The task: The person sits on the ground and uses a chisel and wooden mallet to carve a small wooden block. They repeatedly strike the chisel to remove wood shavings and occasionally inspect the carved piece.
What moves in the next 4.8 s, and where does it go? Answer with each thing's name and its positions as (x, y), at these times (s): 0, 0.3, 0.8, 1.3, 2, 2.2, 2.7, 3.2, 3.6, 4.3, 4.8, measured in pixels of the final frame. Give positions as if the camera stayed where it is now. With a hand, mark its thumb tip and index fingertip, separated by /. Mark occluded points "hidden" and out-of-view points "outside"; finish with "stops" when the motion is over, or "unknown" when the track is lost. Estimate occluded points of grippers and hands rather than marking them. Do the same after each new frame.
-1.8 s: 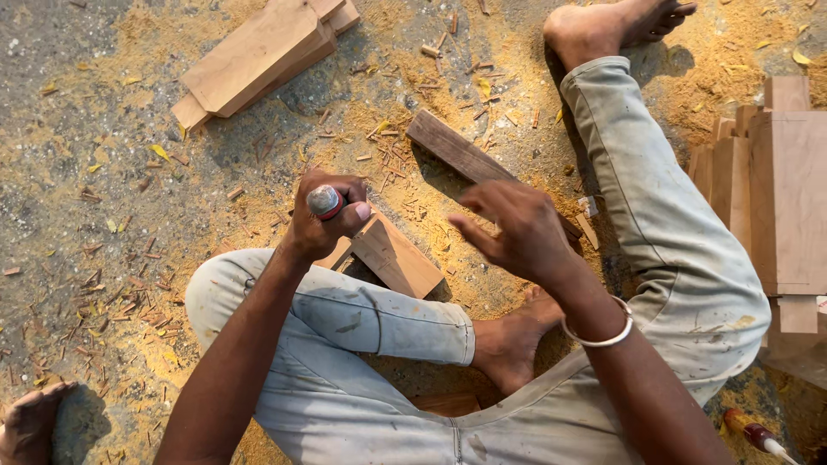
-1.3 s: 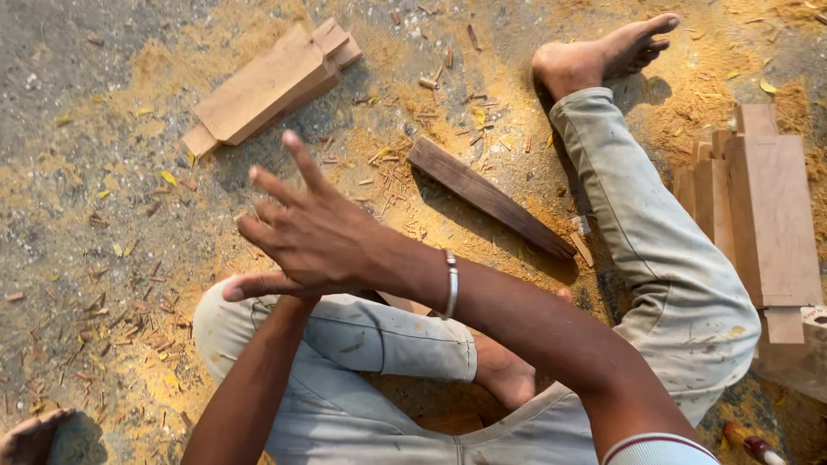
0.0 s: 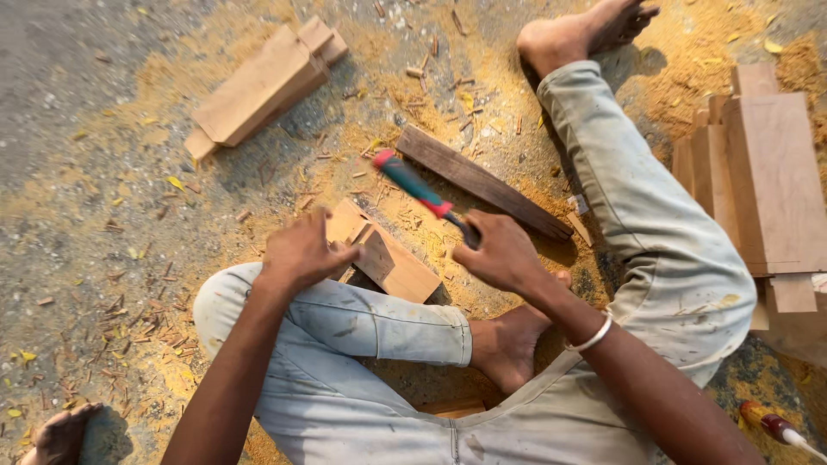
chisel with red and green handle: (433, 203) (480, 164) (484, 150) (468, 160) (445, 178) (399, 192) (243, 208) (319, 199) (310, 184) (320, 198) (331, 197)
long dark wooden mallet: (482, 183) (482, 183) (482, 183) (482, 183) (482, 183) (482, 183) (451, 161) (455, 148) (513, 153) (626, 175) (407, 64)
light wooden block with carved tenon: (344, 230) (339, 244) (349, 227) (340, 230) (342, 235) (300, 239) stops
left hand: (357, 253)/(323, 218) (350, 259)/(328, 246) (360, 269)/(324, 225) (354, 270)/(335, 260) (361, 235)/(343, 212) (374, 175)/(368, 139) (276, 195)/(278, 215) (346, 199)/(332, 214) (346, 190)/(334, 209) (351, 201)/(333, 220) (358, 200)/(340, 218)
right hand: (459, 254)/(483, 249) (475, 220)/(500, 226) (474, 200)/(490, 208) (466, 209)/(482, 212) (457, 226)/(477, 227) (423, 238)/(438, 231) (488, 190)/(493, 170) (497, 193)/(526, 197) (492, 254)/(484, 217) (538, 226)/(557, 203) (517, 236)/(532, 207)

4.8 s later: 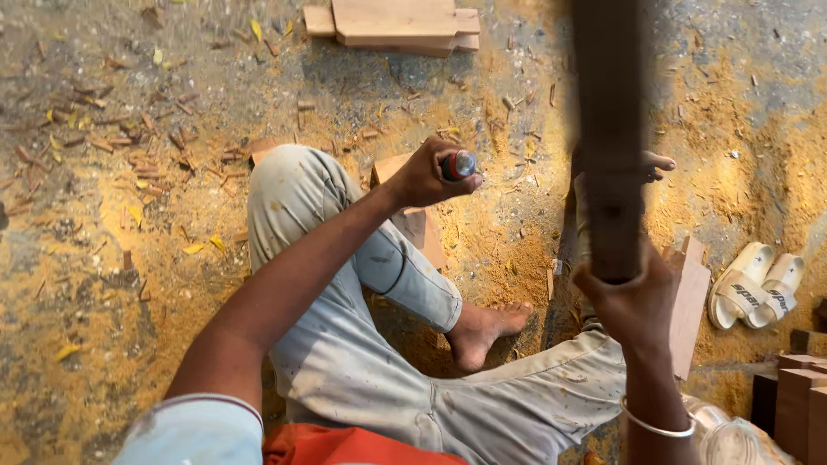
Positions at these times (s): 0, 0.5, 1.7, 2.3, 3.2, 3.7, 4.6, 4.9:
chisel with red and green handle: (455, 167) (452, 167) (451, 148) (458, 157) (454, 159) (442, 155) (490, 150) (496, 165)
long dark wooden mallet: (610, 129) (584, 141) (643, 234) (612, 198) (566, 146) (550, 143) (548, 219) (583, 230)
left hand: (477, 183)/(446, 186) (477, 178)/(451, 183) (479, 162)/(450, 167) (482, 171)/(461, 175) (478, 169)/(450, 176) (469, 166)/(441, 172) (511, 164)/(484, 171) (511, 179)/(494, 175)
right hand: (582, 271)/(606, 259) (571, 269)/(596, 262) (536, 319)/(549, 309) (720, 296)/(710, 279) (588, 250)/(611, 245) (559, 276)/(581, 257) (509, 309)/(515, 309) (528, 310)/(531, 307)

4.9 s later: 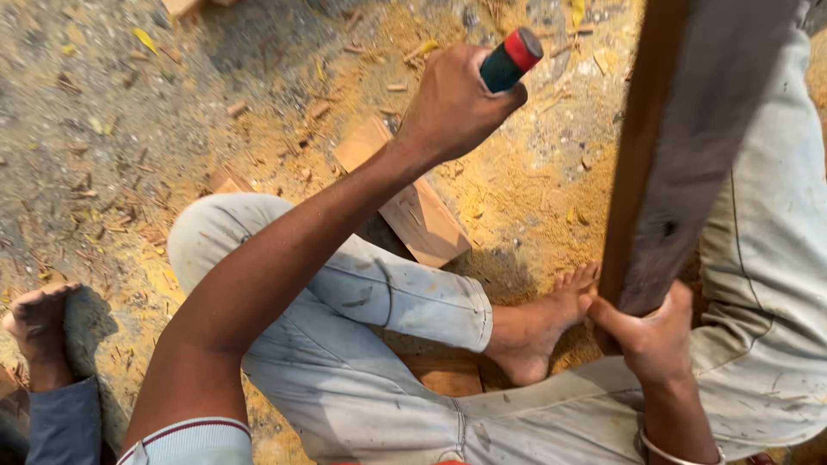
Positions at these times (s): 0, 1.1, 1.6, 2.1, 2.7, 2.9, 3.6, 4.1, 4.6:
chisel with red and green handle: (488, 80) (427, 78) (281, 213) (306, 185) (277, 144) (253, 156) (339, 195) stops
long dark wooden mallet: (678, 155) (617, 158) (652, 179) outside (545, 85) (553, 116) (568, 145) (592, 196) (592, 196)
left hand: (520, 97)/(492, 97) (479, 84)/(449, 78) (339, 205)/(315, 220) (353, 177)/(332, 196) (293, 104)/(278, 135) (258, 116)/(249, 143) (382, 228)/(356, 214) (388, 236)/(356, 214) (385, 237)/(351, 214)
right hand: (590, 301)/(598, 290) (599, 301)/(609, 284) (571, 321)/(577, 306) (546, 433)/(588, 399) (564, 274)/(594, 235) (584, 232)/(619, 207) (569, 203)/(596, 191) (474, 203)/(504, 188) (434, 214)/(467, 194)

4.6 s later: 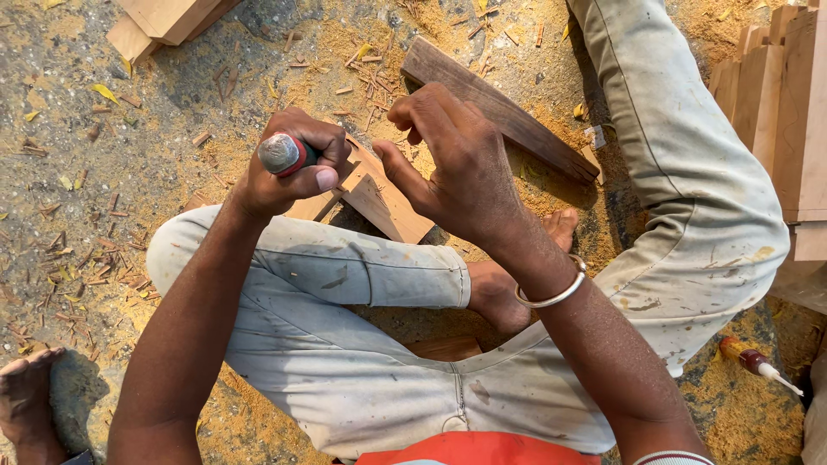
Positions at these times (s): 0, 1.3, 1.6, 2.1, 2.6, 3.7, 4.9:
chisel with red and green handle: (293, 155) (294, 161) hidden hidden hidden hidden (160, 119)
left hand: (336, 178)/(307, 178) (346, 176)/(343, 171) (239, 123)/(305, 92) (169, 188)/(230, 112) (176, 193)/(239, 115) (189, 174)/(267, 102) (67, 77)/(102, 80)
right hand: (375, 151)/(397, 125) (282, 135)/(315, 100) (108, 242)/(175, 98) (89, 351)/(109, 156) (138, 355)/(170, 171) (205, 244)/(236, 137) (500, 147)/(525, 113)

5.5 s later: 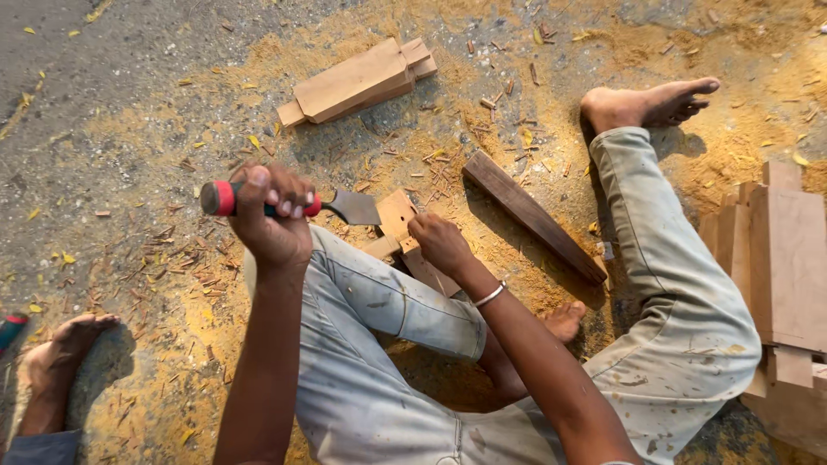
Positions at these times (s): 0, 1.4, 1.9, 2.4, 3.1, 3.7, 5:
chisel with red and green handle: (295, 203) (552, 184) (536, 190) (512, 201) (432, 183) (423, 191) (445, 199)
long dark wooden mallet: (532, 217) (532, 217) (532, 217) (532, 217) (532, 217) (524, 214) (587, 219)
left hand: (261, 175)/(267, 200) (373, 252)/(370, 231) (375, 247)/(365, 236) (373, 249)/(362, 245) (431, 155)/(433, 165) (449, 196)/(422, 203) (462, 206)/(445, 211)
right hand: (416, 235)/(411, 228) (529, 202)/(502, 210) (509, 208)/(488, 217) (489, 222)/(473, 226) (436, 222)/(443, 218) (536, 264)/(574, 240) (622, 198)/(602, 186)

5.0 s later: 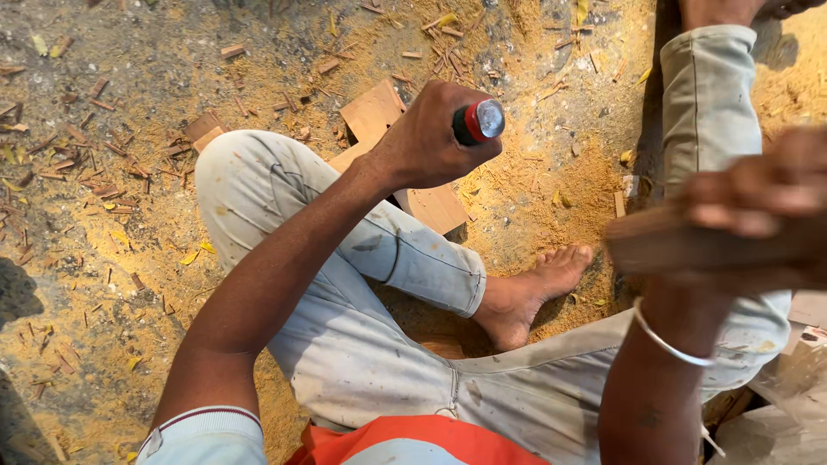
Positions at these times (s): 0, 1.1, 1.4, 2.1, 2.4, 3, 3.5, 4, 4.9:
chisel with red and green handle: (470, 125) (415, 137) (406, 136) (420, 153) (421, 149) (440, 145) (447, 144) (426, 147) hidden
long dark wooden mallet: (724, 245) outside (492, 110) (633, 171) (631, 169) (624, 168) (799, 78) (786, 71) (457, 161)
left hand: (495, 140)/(468, 143) (447, 144)/(416, 148) (438, 142)/(419, 141) (463, 155)/(434, 166) (460, 154)/(432, 163) (475, 151)/(444, 158) (476, 155)/(454, 158) (461, 153)/(429, 157) (439, 170)/(424, 169)
right hand: (803, 233)/(757, 185) (665, 260)/(698, 251) (573, 229)/(615, 199) (548, 275)/(557, 263) (547, 277)/(556, 263) (544, 279)/(552, 266) (591, 235)/(633, 212) (566, 242)/(600, 222) (539, 257)/(586, 225)

